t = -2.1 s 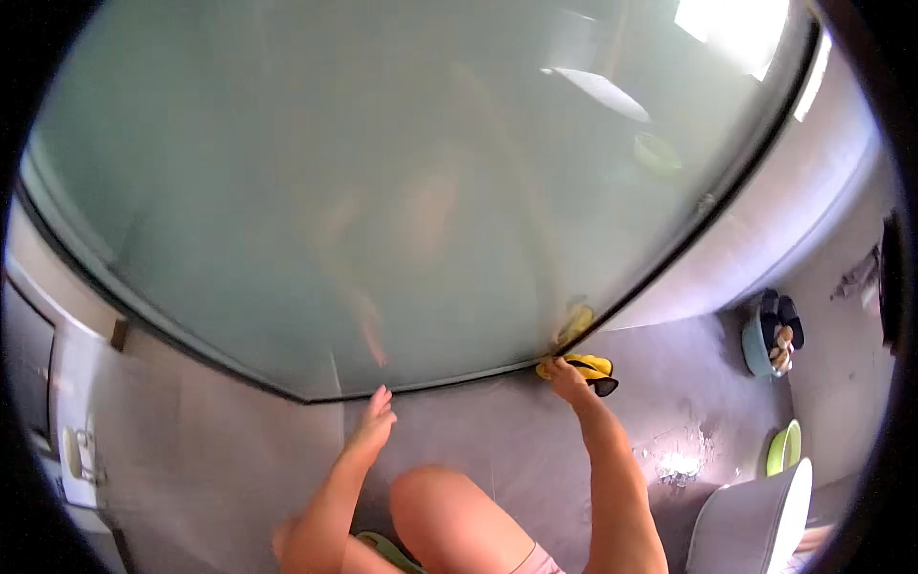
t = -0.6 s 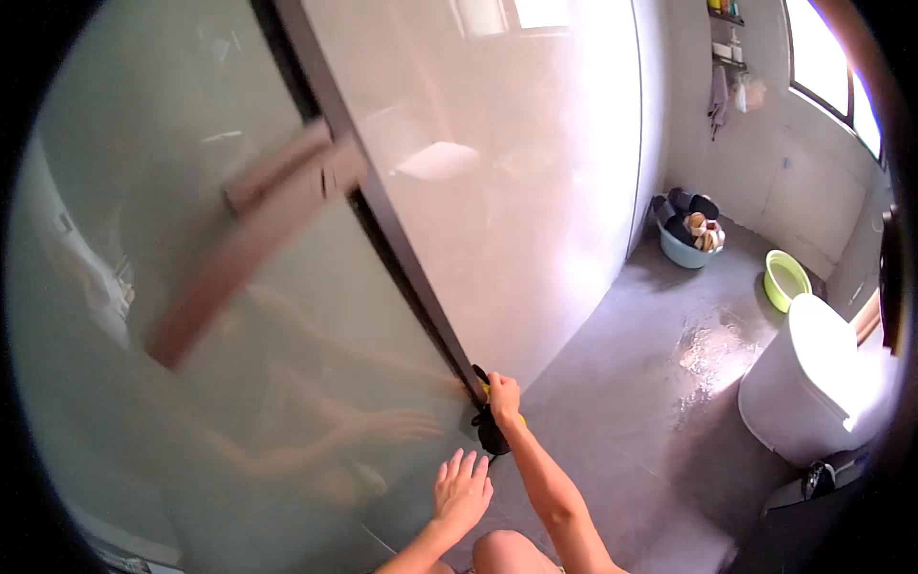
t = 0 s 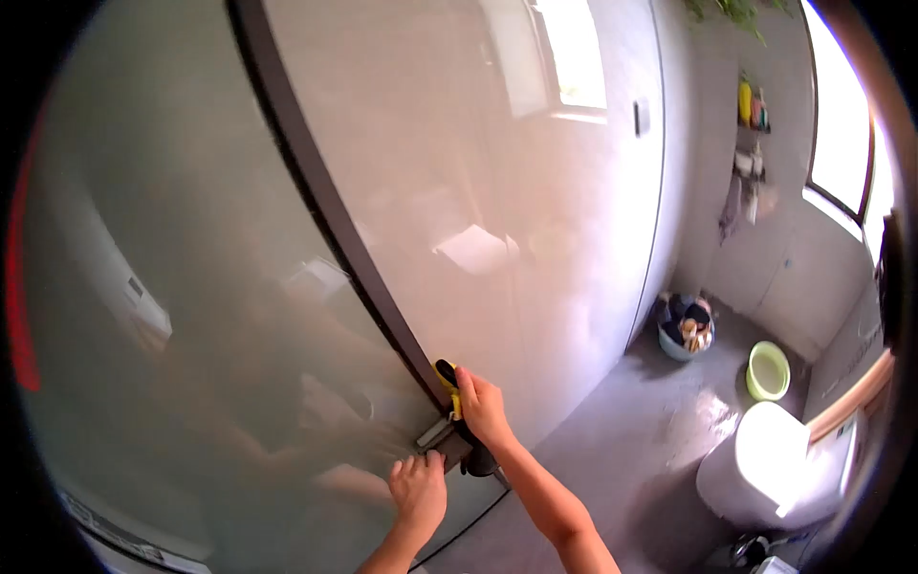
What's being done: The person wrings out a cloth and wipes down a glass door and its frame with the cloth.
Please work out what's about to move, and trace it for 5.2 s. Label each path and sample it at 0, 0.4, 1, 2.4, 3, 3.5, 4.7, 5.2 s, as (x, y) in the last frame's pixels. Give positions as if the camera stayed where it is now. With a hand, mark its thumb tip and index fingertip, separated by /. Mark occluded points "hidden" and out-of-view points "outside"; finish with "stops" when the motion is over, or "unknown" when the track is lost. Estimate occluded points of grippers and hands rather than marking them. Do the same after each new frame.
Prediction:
yellow and black cleaning cloth: (462, 413) (419, 232) (400, 91) outside outside (506, 156) hidden hidden
left hand: (442, 470)/(432, 466) (447, 408)/(443, 411) (454, 274)/(430, 277) outside (407, 81)/(392, 21) (461, 509)/(350, 456) unknown
right hand: (458, 368)/(457, 382) (391, 240)/(414, 212) (373, 106)/(387, 72) outside outside (509, 187)/(482, 134) unknown

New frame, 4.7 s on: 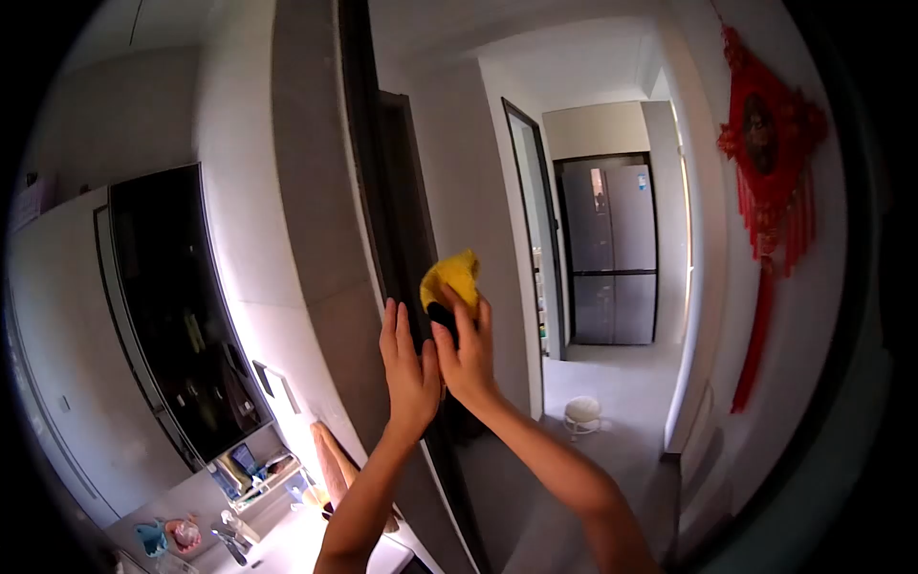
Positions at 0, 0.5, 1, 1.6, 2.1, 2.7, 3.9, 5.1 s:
yellow and black cleaning cloth: (450, 290) (400, 211) (398, 204) (427, 232) (410, 400) (437, 275) (402, 253) (444, 348)
left hand: (425, 341)/(403, 305) (436, 334)/(404, 305) (425, 325)/(398, 308) (424, 312)/(402, 300) (415, 333)/(408, 311) (422, 332)/(415, 309) (438, 383)/(421, 373) (448, 346)/(429, 341)
right hand: (439, 325)/(448, 289) (394, 231)/(393, 204) (395, 224)/(398, 214) (420, 234)/(423, 203) (382, 371)/(367, 351) (433, 262)/(423, 243) (386, 251)/(379, 233) (469, 353)/(452, 352)

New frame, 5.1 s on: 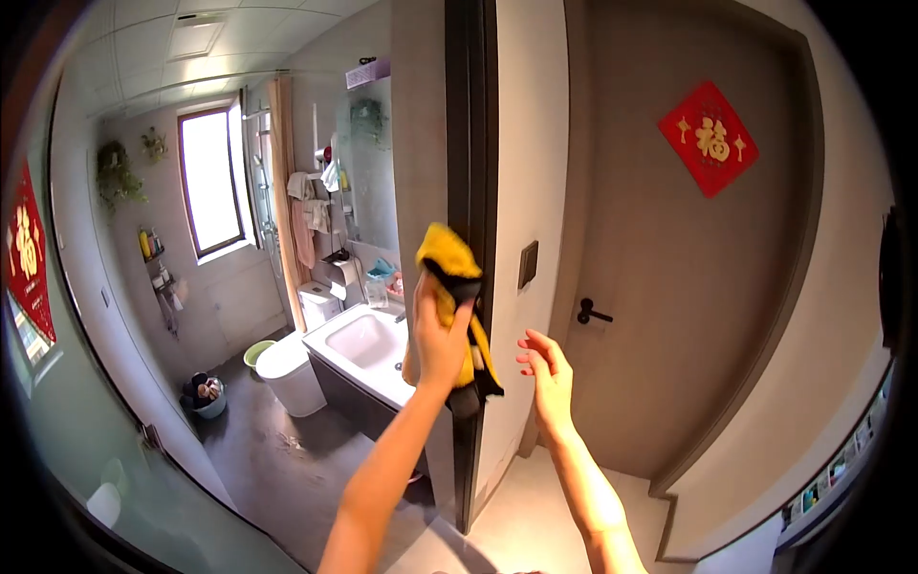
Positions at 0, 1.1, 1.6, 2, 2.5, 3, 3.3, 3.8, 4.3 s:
yellow and black cleaning cloth: (455, 294) (462, 297) (463, 383) (463, 341) (462, 423) (463, 345) (460, 420) (461, 407) (458, 474)
left hand: (466, 300)/(431, 269) (484, 306)/(438, 283) (483, 388)/(446, 374) (485, 348)/(446, 330) (480, 428)/(444, 419) (481, 348)/(443, 333) (483, 423)/(446, 415) (483, 405)/(447, 397) (474, 473)/(450, 472)
right hand: (533, 352)/(527, 333) (530, 392)/(518, 387) (543, 410)/(531, 407) (520, 406)/(513, 395) (534, 415)/(522, 410) (538, 423)/(527, 420) (528, 435)/(519, 431) (505, 436)/(497, 426) (493, 484)/(489, 474)

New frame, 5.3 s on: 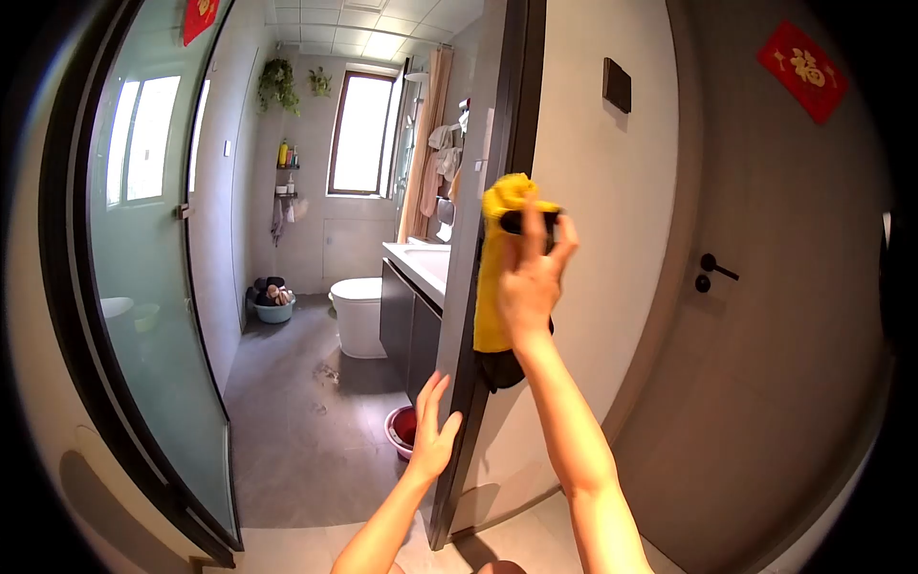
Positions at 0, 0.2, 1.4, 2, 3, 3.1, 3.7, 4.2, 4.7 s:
yellow and black cleaning cloth: (506, 258) (499, 293) (463, 461) (462, 349) (419, 458) (418, 465) (413, 469) (419, 452) (434, 367)
left hand: (461, 420)/(450, 383) (450, 450)/(439, 427) (402, 463)/(413, 458) (407, 465)/(417, 461) (427, 445)/(416, 430) (430, 445)/(421, 432) (448, 452)/(441, 441) (445, 437)/(436, 424) (467, 330)/(462, 329)
right hand: (511, 246)/(532, 208) (485, 285)/(510, 250) (436, 468)/(436, 458) (462, 354)/(455, 338) (478, 447)/(478, 423) (478, 407)/(500, 378) (466, 406)/(499, 377) (468, 409)/(499, 380) (478, 415)/(499, 391)

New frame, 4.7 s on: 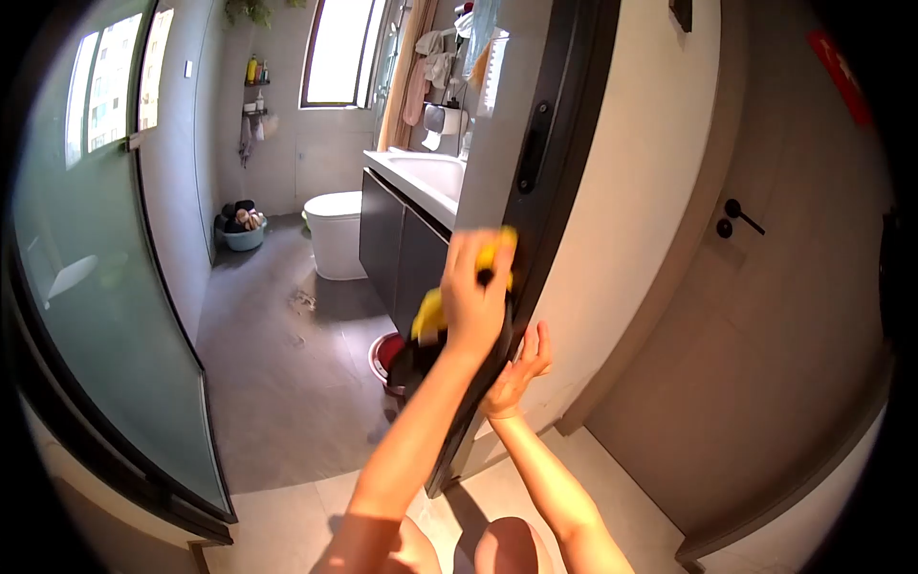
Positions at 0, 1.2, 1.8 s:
yellow and black cleaning cloth: (456, 298) (436, 395) (442, 486)
left hand: (505, 246)/(496, 245) (452, 379)/(446, 376) (440, 474)/(443, 476)
right hand: (505, 360)/(530, 328) (510, 357)/(532, 322) (469, 473)/(470, 451)

